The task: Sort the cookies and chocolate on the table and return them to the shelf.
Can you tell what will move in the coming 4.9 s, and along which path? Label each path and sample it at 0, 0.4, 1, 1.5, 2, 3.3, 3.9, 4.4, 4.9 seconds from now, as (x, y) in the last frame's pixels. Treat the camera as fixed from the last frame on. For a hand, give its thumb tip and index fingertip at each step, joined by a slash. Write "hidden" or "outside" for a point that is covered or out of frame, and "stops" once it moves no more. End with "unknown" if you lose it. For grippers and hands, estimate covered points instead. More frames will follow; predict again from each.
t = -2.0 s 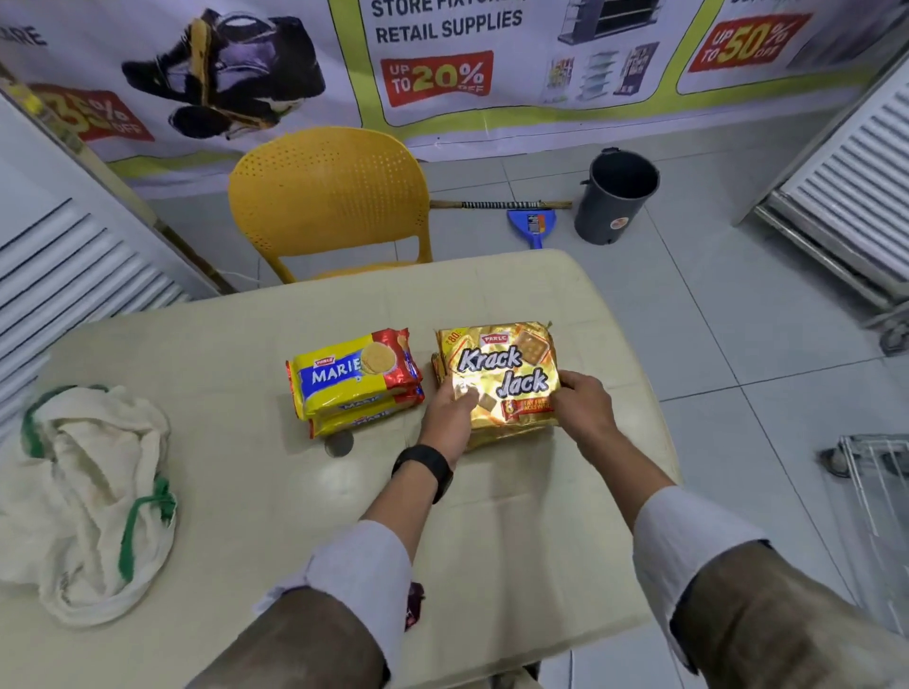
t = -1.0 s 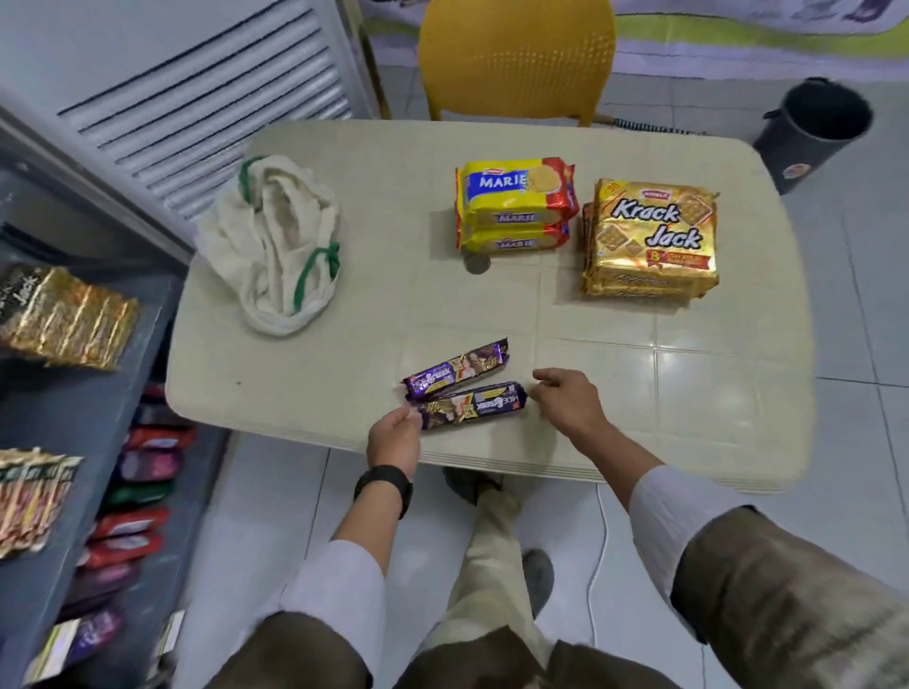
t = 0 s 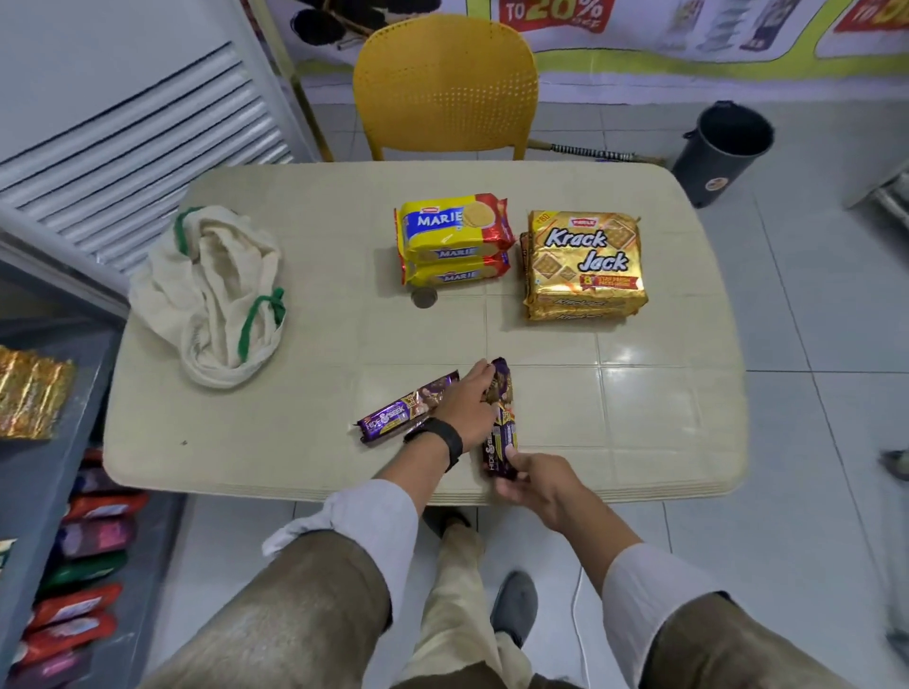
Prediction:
purple Hide & Seek pack: (498, 418) (505, 416) (477, 416) (408, 399) (408, 397) hidden hidden hidden hidden
left hand: (483, 411)/(493, 368) (472, 475)/(481, 452) (465, 488)/(465, 460) (372, 451)/(381, 417) (372, 436)/(366, 424) unknown
right hand: (506, 457)/(503, 465) (549, 406)/(554, 418) (500, 378)/(500, 367) (447, 391)/(452, 375) (457, 386)/(455, 373) unknown

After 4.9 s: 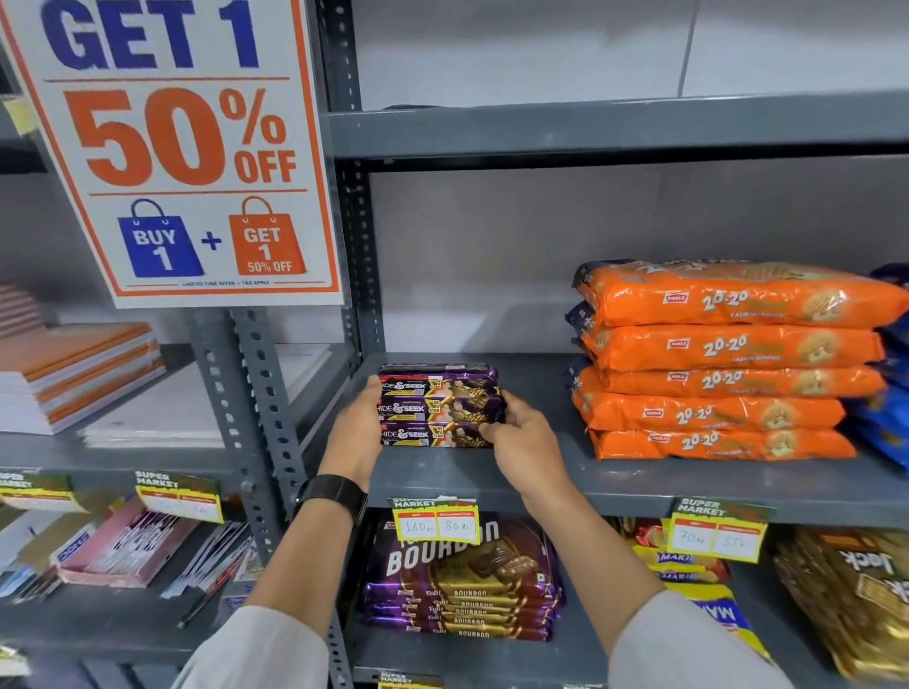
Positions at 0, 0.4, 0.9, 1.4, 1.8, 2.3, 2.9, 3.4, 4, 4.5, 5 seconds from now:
yellow Marie biscuit packs: hidden hidden hidden hidden hidden hidden hidden hidden outside (738, 642) (687, 587)
left hand: (372, 370)/(398, 387) (470, 438)/(450, 390) unknown
right hand: (481, 424)/(470, 388) (611, 450)/(627, 398) unknown

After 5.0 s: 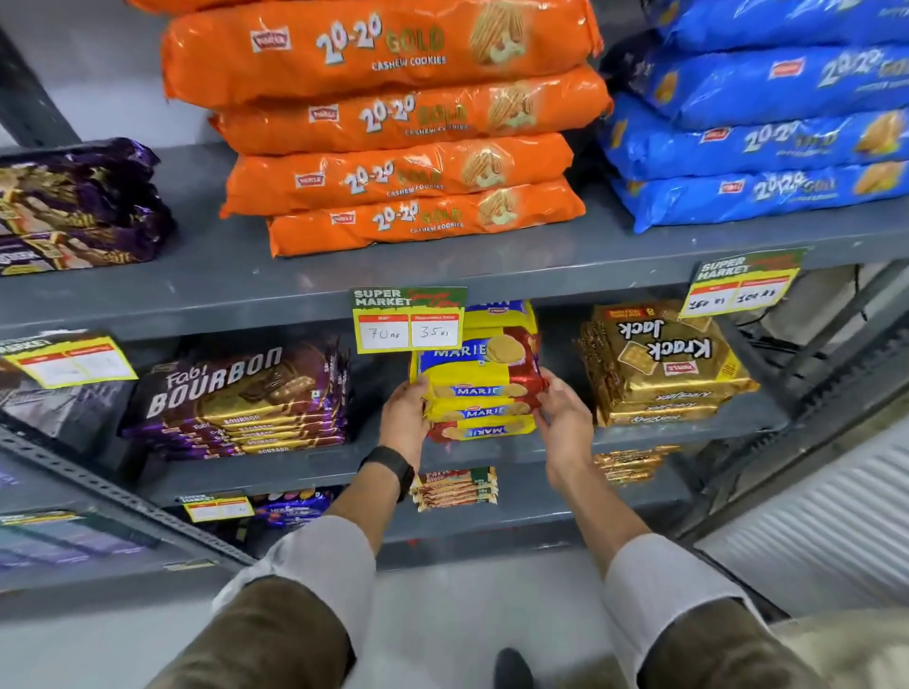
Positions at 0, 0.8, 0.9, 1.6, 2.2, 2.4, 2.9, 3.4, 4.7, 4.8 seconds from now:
gold Krack Jack biscuit packs: hidden hidden hidden hidden hidden hidden hidden outside (682, 328) (684, 329)
left hand: (424, 382)/(435, 386) (652, 501)/(619, 446) (836, 618)/(795, 552) unknown
right hand: (545, 395)/(535, 377) (841, 560)/(838, 517) outside unknown

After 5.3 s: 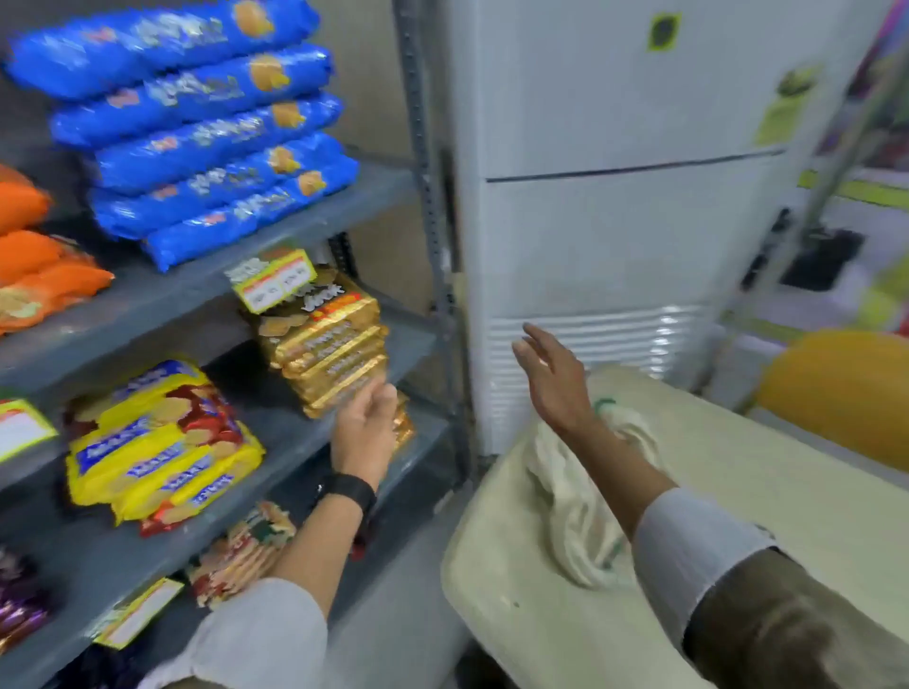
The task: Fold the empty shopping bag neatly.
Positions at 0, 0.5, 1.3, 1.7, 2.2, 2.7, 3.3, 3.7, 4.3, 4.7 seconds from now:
cream cloth bag with green drawstring: (589, 497) (589, 497) (618, 493) (652, 473) (804, 483) (690, 589) (685, 579) (837, 522) outside (804, 624)
left hand: (402, 395)/(397, 383) (584, 551)/(584, 539) (617, 414)/(592, 407) (617, 393)/(621, 395) (823, 375)/(852, 337) (672, 647)/(659, 604) (594, 578)/(587, 575) (697, 430)/(689, 373) (809, 291)/(839, 266) (620, 572)/(626, 553)
right hand: (530, 352)/(536, 337) (711, 535)/(717, 525) (693, 548)/(707, 553) (764, 510)/(760, 500) outside outside (841, 626)/(829, 627) outside outside outside

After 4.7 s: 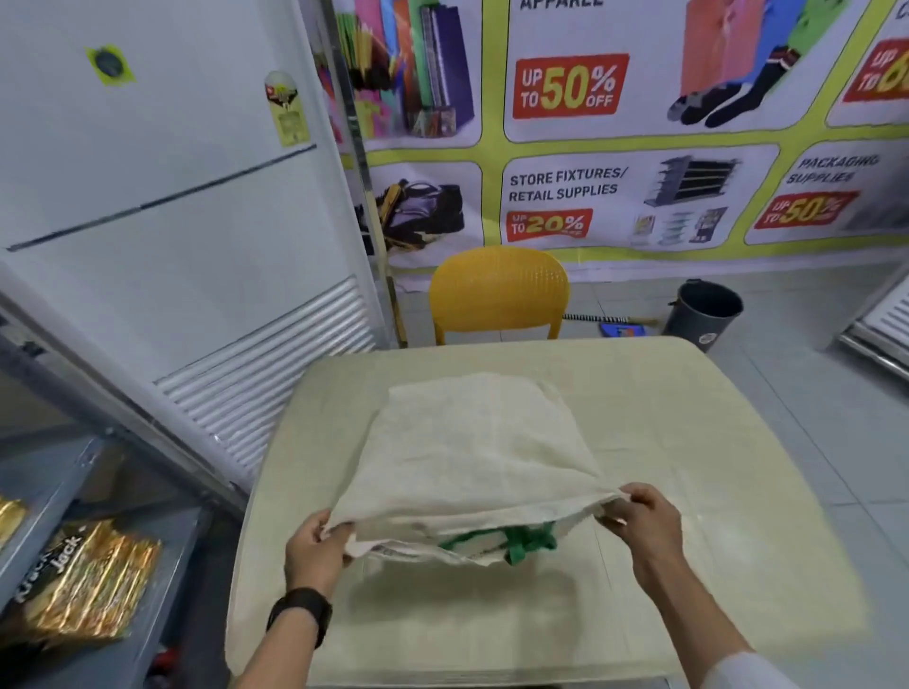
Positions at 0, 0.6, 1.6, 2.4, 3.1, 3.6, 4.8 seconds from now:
cream cloth bag with green drawstring: (476, 469) (466, 473) (455, 444) (454, 495) (457, 487) (517, 486) (516, 448)
left hand: (348, 532)/(345, 514) (352, 447)/(353, 454) (360, 440)/(356, 437) (365, 510)/(359, 512) (373, 502)/(376, 488) (586, 517)/(575, 493) (472, 445)/(461, 463)
right hand: (608, 520)/(616, 508) (593, 448)/(594, 450) (553, 456)/(555, 456) (509, 447)/(511, 451) (523, 458)/(508, 438) (601, 484)/(589, 509) (586, 431)/(581, 444)

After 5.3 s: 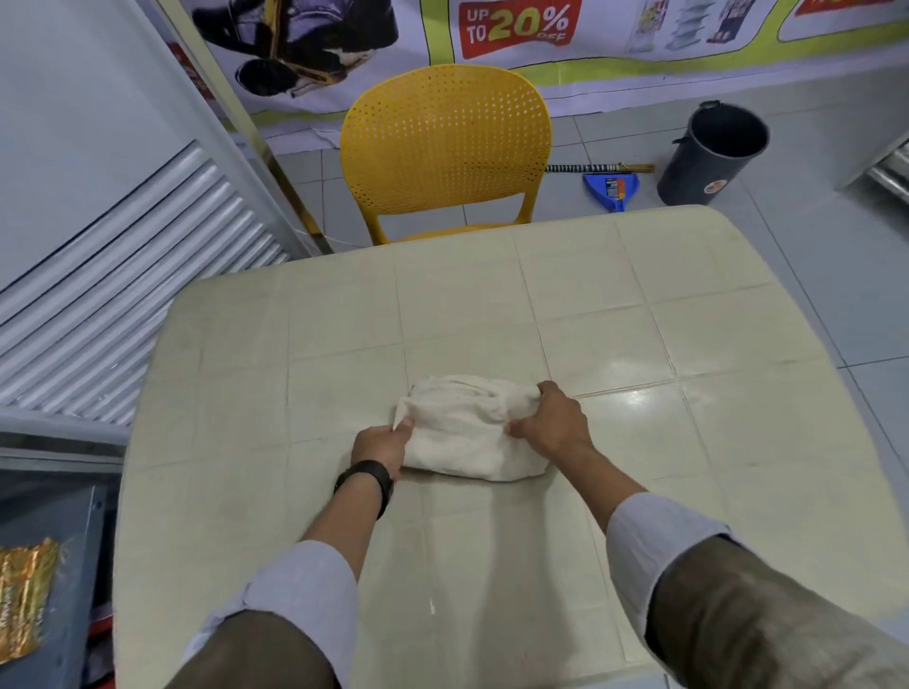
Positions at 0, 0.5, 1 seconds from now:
cream cloth bag with green drawstring: (472, 428) (654, 525) (637, 531)
left hand: (412, 417)/(410, 437) (623, 440)/(596, 424) (624, 551)/(618, 522)
right hand: (508, 429)/(533, 407) (687, 578)/(698, 584) (678, 537)/(681, 495)

